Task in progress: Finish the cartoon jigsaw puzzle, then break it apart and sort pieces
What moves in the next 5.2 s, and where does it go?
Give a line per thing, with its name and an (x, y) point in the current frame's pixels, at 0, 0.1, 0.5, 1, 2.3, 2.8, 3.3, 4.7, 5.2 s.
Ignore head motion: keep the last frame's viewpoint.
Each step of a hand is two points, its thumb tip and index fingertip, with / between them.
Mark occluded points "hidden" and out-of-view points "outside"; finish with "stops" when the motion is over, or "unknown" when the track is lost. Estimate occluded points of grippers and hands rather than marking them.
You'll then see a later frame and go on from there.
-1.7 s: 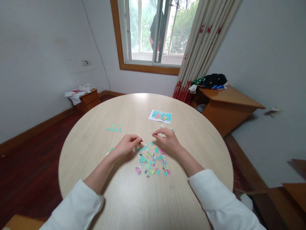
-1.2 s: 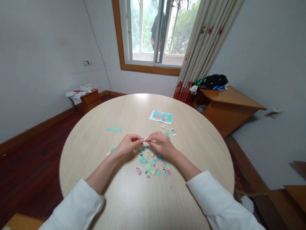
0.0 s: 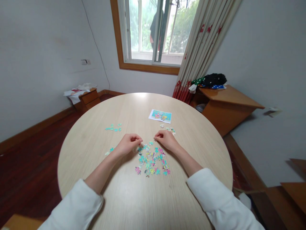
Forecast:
teal and pink puzzle piece: hidden hidden hidden (153, 143) (148, 135) (143, 139) (138, 136) (138, 142) hidden
pale green patterned puzzle piece: hidden hidden hidden hidden hidden hidden (162, 129) (161, 130) (144, 138)
left hand: (143, 141)/(141, 144) (143, 141)/(142, 144) (143, 141)/(141, 144) (142, 140)/(140, 142) (142, 138)/(142, 141) (142, 139)/(141, 143) (137, 136)/(137, 139) (138, 138)/(136, 142) (144, 140)/(144, 143)
right hand: (155, 138)/(155, 139) (155, 138)/(155, 139) (154, 140)/(155, 139) (154, 139)/(154, 141) (151, 134)/(151, 132) (147, 137)/(147, 136) (163, 127)/(160, 126) (161, 127)/(159, 131) (146, 138)/(143, 137)

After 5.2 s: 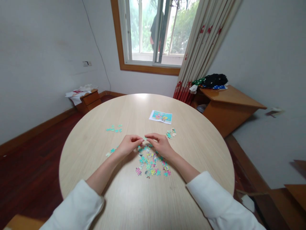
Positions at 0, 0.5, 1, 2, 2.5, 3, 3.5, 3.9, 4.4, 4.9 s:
pale green patterned puzzle piece: (145, 139) (144, 139) (145, 139) (152, 140) stops
pale mint puzzle piece: hidden hidden hidden hidden (170, 130) (168, 133) (168, 133) (159, 131) (145, 141) (130, 132)
left hand: (145, 141)/(145, 144) (145, 140)/(144, 143) (144, 140)/(142, 142) (143, 139)/(141, 141) (142, 137)/(139, 140) (141, 137)/(139, 140) (141, 137)/(139, 140) (141, 137)/(139, 140) (146, 141)/(145, 144) (131, 130)/(130, 133)
right hand: (147, 139)/(143, 138) (146, 141)/(145, 139) (147, 139)/(146, 138) (152, 138)/(154, 140) (168, 130)/(168, 129) (168, 133)/(168, 132) (168, 133)/(168, 132) (159, 132)/(160, 130) (145, 142)/(147, 142) (148, 137)/(150, 139)

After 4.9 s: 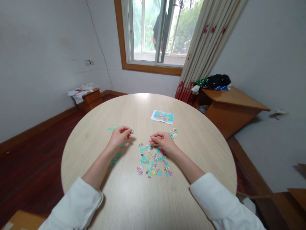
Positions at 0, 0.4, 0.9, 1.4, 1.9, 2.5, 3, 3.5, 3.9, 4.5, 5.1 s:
pale mint puzzle piece: (131, 131) (122, 131) (119, 139) (123, 130) (117, 139) (115, 141) stops
mint and cream puzzle piece: hidden hidden hidden hidden hidden (170, 133) (170, 134) (150, 139) (147, 143) (117, 136) (109, 138)
left hand: (133, 129)/(131, 132) (123, 134)/(122, 134) (121, 138)/(120, 140) (126, 132)/(124, 130) (121, 138)/(119, 138) (118, 141)/(111, 141) (119, 126)/(115, 130) (147, 141)/(148, 142) (149, 143)/(147, 146) (119, 134)/(115, 139) (110, 139)/(105, 142)
right hand: (149, 137)/(151, 138) (152, 135)/(153, 136) (152, 136)/(154, 137) (152, 136)/(154, 136) (162, 131)/(162, 132) (171, 131)/(171, 130) (168, 133)/(170, 132) (151, 137)/(152, 134) (148, 141)/(150, 139) (150, 139)/(152, 136) (158, 132)/(160, 130)

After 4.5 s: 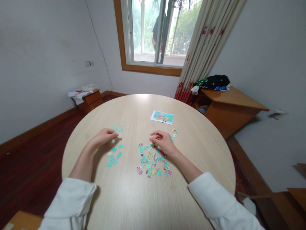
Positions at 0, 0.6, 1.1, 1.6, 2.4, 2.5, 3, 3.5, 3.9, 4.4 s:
mint and cream puzzle piece: (117, 136) (109, 138) stops
teal and white puzzle piece: hidden hidden (167, 138) (167, 138) (147, 142) (147, 141) (135, 148) (134, 151) stops
left hand: (119, 135)/(115, 139) (110, 140)/(105, 142) (109, 141)/(103, 142) (118, 126)/(112, 132) (149, 141)/(147, 146) (148, 141)/(147, 146) (137, 146)/(132, 149) (137, 150)/(131, 153) (136, 150)/(131, 153) (136, 151)/(129, 151)
right hand: (150, 139)/(151, 137) (158, 132)/(159, 130) (171, 131)/(170, 131) (165, 139)/(167, 138) (151, 142)/(147, 143) (152, 141)/(147, 142) (166, 132)/(162, 131) (167, 137)/(168, 136) stops

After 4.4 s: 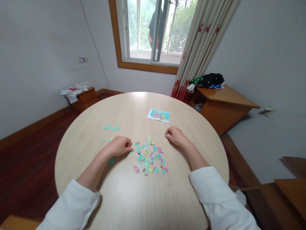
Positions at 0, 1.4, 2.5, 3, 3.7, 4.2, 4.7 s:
teal puzzle piece with dark markings: (166, 135) (157, 130) (157, 140) stops
turquoise puzzle piece: hidden hidden hidden (169, 137) (165, 132) (147, 142) (146, 141)
left hand: (133, 150)/(126, 150) (137, 138)/(130, 143) (135, 135)/(129, 141) (133, 135)/(128, 141) (134, 135)/(129, 141) (145, 144)/(147, 141) (144, 143)/(147, 141)
right hand: (166, 136)/(166, 136) (156, 130)/(154, 127) (158, 141)/(158, 140) (168, 135)/(169, 136) (164, 135)/(166, 135) (146, 142)/(148, 145) (147, 142)/(148, 146)

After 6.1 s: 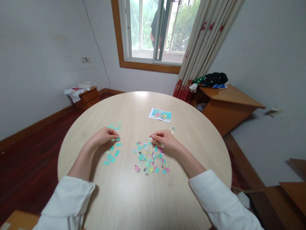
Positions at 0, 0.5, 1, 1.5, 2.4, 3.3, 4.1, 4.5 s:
green patterned puzzle piece: (173, 128) (172, 128) (172, 128) (173, 129) (171, 127) (149, 141) (164, 137) (161, 141)
left hand: (119, 138)/(118, 139) (118, 140)/(115, 140) (119, 125)/(112, 131) (117, 124)/(110, 131) (117, 123)/(111, 131) (146, 143)/(149, 147) (137, 133)/(137, 139) (137, 133)/(136, 140)
right hand: (150, 137)/(150, 139) (163, 128)/(162, 129) (173, 128)/(173, 128) (174, 129)/(173, 130) (172, 127)/(171, 127) (148, 138)/(147, 136) (163, 134)/(163, 136) (161, 139)/(161, 139)

